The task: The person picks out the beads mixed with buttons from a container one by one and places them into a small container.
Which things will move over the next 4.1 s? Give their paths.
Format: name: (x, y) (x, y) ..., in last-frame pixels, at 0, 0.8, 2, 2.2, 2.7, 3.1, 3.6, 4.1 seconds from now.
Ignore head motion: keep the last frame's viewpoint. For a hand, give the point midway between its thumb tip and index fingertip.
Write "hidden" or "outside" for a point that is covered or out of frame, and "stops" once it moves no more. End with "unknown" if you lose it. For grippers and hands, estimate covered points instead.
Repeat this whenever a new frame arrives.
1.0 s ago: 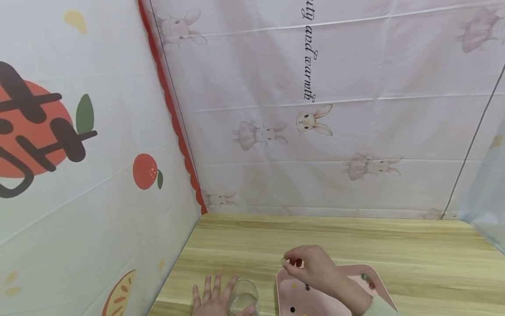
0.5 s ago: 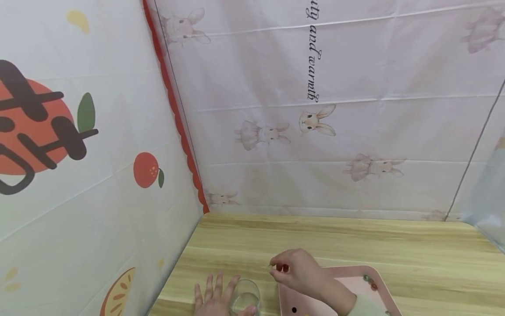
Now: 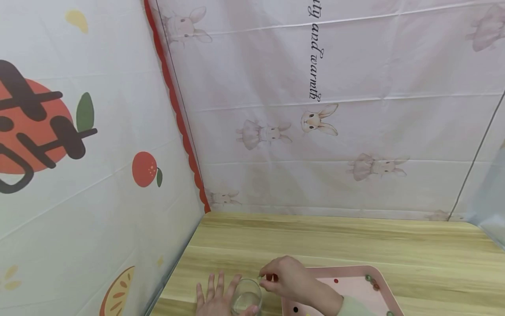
right hand: (257, 281) (251, 285) (314, 264) (327, 265) (357, 270) (362, 272) (364, 278) (367, 286)

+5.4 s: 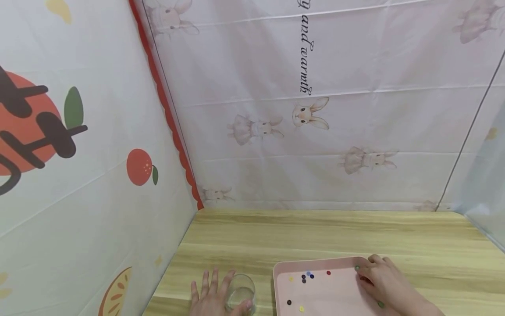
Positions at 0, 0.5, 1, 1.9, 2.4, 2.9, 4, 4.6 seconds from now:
reddish brown bead: hidden hidden (347, 269) (309, 256) (290, 254) (276, 257) (246, 269) (244, 277)
right hand: (354, 276) (354, 276) (339, 268) (305, 259) (285, 257) (270, 260) (240, 273) (238, 279)

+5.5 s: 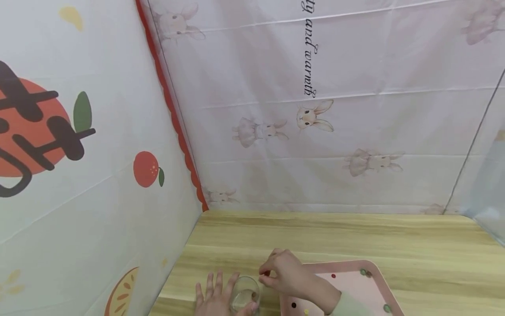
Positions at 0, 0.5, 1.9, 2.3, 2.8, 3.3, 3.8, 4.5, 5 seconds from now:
dark olive glass bead: (368, 274) hidden hidden hidden hidden hidden hidden (357, 286) (360, 299)

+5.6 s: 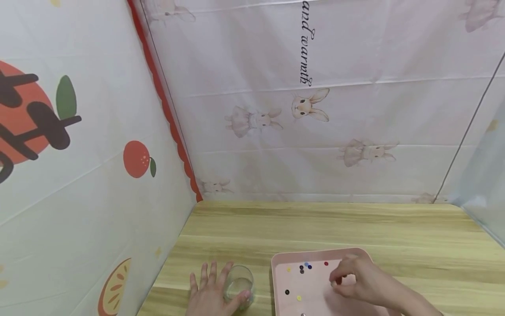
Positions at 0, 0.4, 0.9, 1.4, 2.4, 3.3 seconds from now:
dark olive glass bead: (333, 284) (302, 263) (270, 257) (247, 254) (238, 269) hidden
right hand: (329, 286) (299, 266) (267, 258) (243, 255) (233, 273) (257, 266)

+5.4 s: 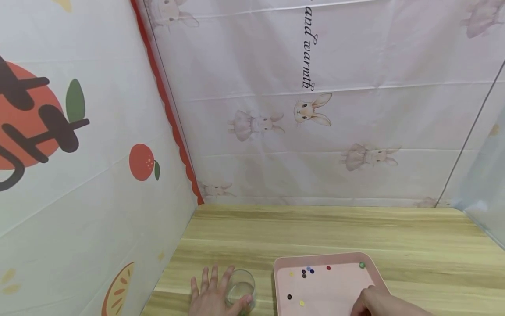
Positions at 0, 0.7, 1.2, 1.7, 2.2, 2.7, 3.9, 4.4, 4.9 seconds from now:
clear greenish glass bead: hidden (336, 277) (315, 263) (290, 258) (265, 253) (244, 269) hidden hidden hidden
right hand: outside (332, 280) (312, 264) unknown

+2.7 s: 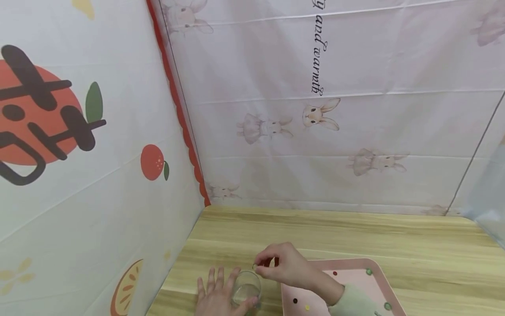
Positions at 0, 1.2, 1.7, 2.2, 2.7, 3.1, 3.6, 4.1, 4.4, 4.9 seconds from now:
green glass bead: (387, 306) (387, 306) (387, 306) (387, 306) (387, 306) (387, 306) hidden hidden hidden (360, 269)
right hand: (251, 268) (242, 282) (271, 261) (325, 257) (366, 282) (376, 295) (376, 303) (375, 306) (376, 302) (353, 272)

